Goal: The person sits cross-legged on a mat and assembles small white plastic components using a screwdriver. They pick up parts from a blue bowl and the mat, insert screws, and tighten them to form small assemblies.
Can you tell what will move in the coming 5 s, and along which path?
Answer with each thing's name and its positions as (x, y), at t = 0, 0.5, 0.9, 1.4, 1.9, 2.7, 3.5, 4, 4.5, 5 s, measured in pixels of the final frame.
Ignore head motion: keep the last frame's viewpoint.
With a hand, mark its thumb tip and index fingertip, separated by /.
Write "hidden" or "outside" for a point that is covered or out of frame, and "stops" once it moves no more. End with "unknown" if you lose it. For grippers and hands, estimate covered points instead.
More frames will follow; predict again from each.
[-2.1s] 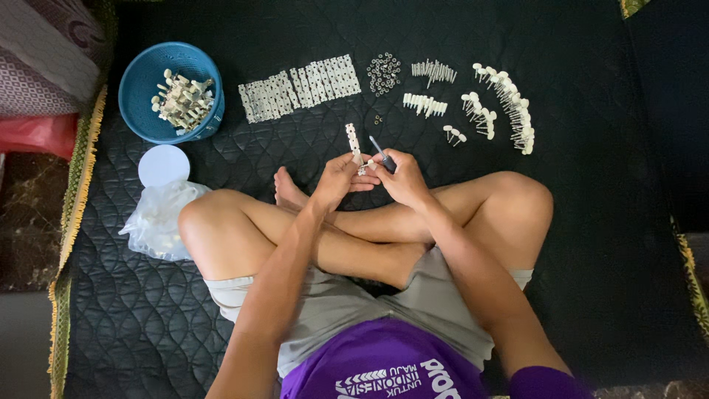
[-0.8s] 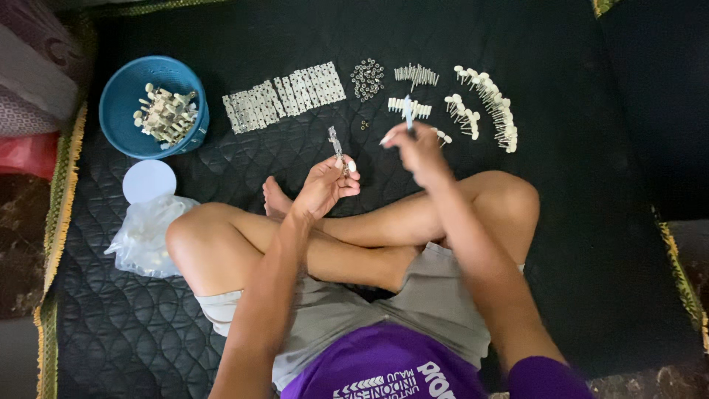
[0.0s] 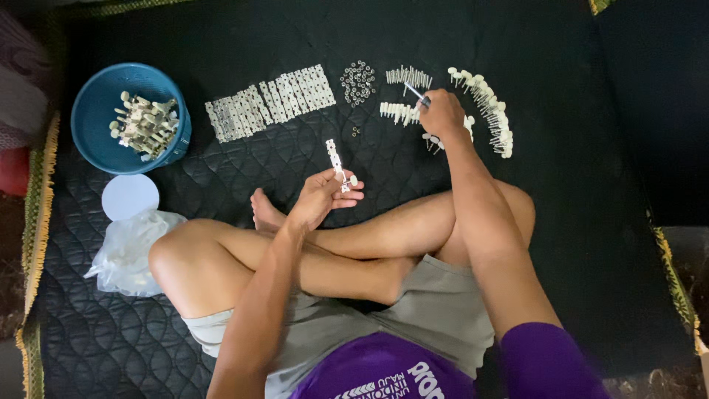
small black-handled screwdriver: (420, 95) (418, 96) (347, 174) (344, 169) (384, 74) (376, 70) (354, 168) (375, 132) (527, 80) (508, 85)
white tuning knob with metal shaft: (353, 181) (349, 181) (347, 180) (346, 178) (344, 176) (346, 173) (345, 182) (384, 131) (511, 92) (503, 97)
left hand: (342, 173)/(353, 176) (337, 174)/(350, 173) (330, 174)/(341, 170) (329, 172)/(339, 170) (329, 175)/(341, 171) (332, 171)/(344, 166) (332, 176)/(344, 172) (327, 174)/(338, 174) (333, 171)/(344, 173) (338, 170)/(347, 173)
right hand: (421, 106)/(420, 109) (413, 102)/(412, 100) (343, 180)/(337, 172) (340, 179)/(339, 171) (378, 89)/(373, 89) (376, 83)/(373, 82) (349, 182)/(346, 179) (383, 140)/(383, 139) (518, 93)/(517, 90) (504, 97)/(500, 97)

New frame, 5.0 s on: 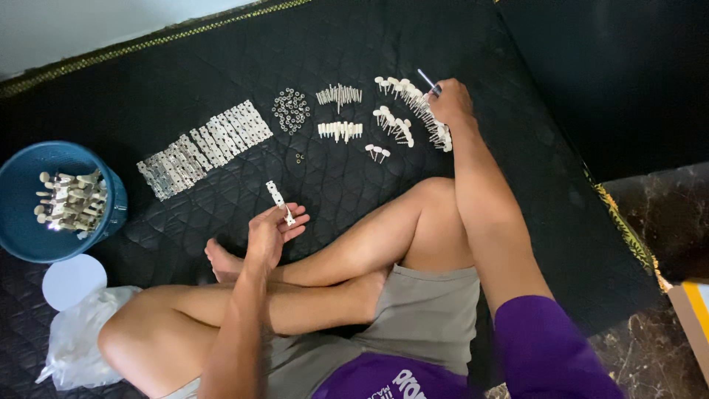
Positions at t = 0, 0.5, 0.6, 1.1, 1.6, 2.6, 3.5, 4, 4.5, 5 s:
small black-handled screwdriver: (432, 85) (429, 87) (429, 88) (352, 124) (291, 206) (283, 203) (283, 206) (285, 208) stops
perforated metal tuner plate: (280, 203) (282, 201) (283, 202) (282, 198) (278, 193) hidden (153, 215) (227, 189) stops
left hand: (285, 206)/(296, 206) (287, 206)/(297, 204) (287, 206)/(298, 205) (285, 207)/(293, 203) (277, 208)/(284, 203) (161, 197)/(167, 195) (159, 192)/(163, 191) (230, 202)/(223, 209) (224, 201)/(207, 203) (217, 196)/(202, 196)
right hand: (431, 97)/(428, 98) (430, 99)/(428, 99) (429, 98)/(428, 98) (345, 130)/(339, 131) (283, 220)/(281, 218) (283, 217)/(282, 221) (284, 220)/(285, 223) (286, 219)/(288, 222) (287, 222)/(288, 224) (293, 217)/(295, 215)

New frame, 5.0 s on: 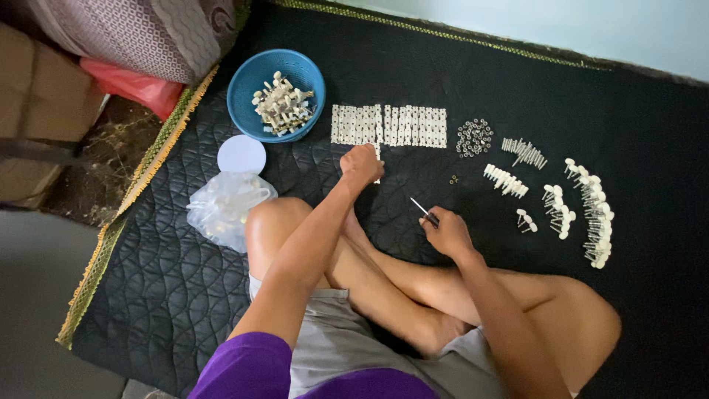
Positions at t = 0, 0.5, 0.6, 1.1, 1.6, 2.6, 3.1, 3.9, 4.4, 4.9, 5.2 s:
small black-handled screwdriver: (425, 213) (424, 213) (424, 211) (423, 210) (424, 212) (481, 208) (513, 228) (478, 214) (441, 220) (430, 221) (431, 221)
metal tuner assembly with white knobs: hidden hidden hidden hidden (261, 97) (431, 200) (459, 234) (443, 230) (413, 206) (415, 208) (417, 210)
left hand: (380, 164)/(368, 156) (296, 96)/(296, 96) (282, 100)/(279, 100) (284, 112)/(275, 109) (277, 103)/(275, 105) (415, 196)/(420, 203) (450, 233)/(460, 236) (439, 223)/(450, 203) (414, 197)/(418, 182) (419, 200)/(422, 190) (420, 205)/(425, 192)
right hand: (424, 221)/(426, 220) (421, 225)/(425, 220) (421, 222)/(425, 219) (419, 221)/(422, 219) (421, 220)/(425, 219) (462, 214)/(455, 196) (479, 229)/(480, 221) (453, 214)/(446, 212) (442, 233)/(443, 221) (428, 230)/(433, 222) (432, 230)/(436, 221)

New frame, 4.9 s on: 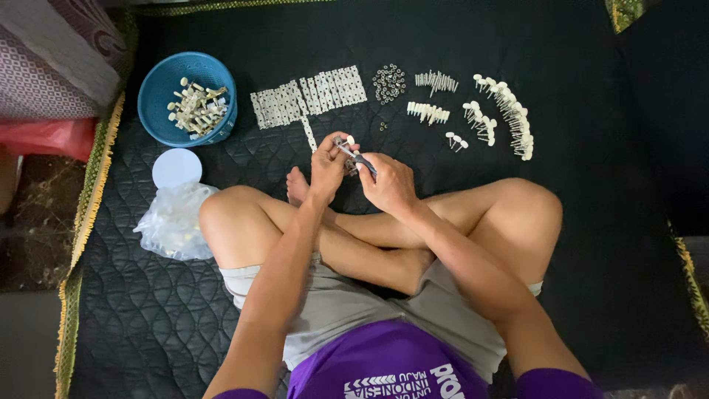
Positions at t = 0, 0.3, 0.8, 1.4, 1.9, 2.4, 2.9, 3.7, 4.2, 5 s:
left hand: (347, 147)/(347, 137) (348, 150)/(348, 136) (346, 151)/(349, 139) (346, 153)/(351, 141) (344, 161)/(356, 147) (347, 158)/(353, 144) (353, 153)/(354, 143) (345, 155)/(351, 143) stops
right hand: (358, 165)/(361, 158) (362, 164)/(363, 156) (363, 168)/(363, 166) (359, 170)/(351, 176) (367, 175)/(365, 183) (362, 171)/(360, 159) (365, 164)/(371, 169) (366, 170)/(365, 162) stops

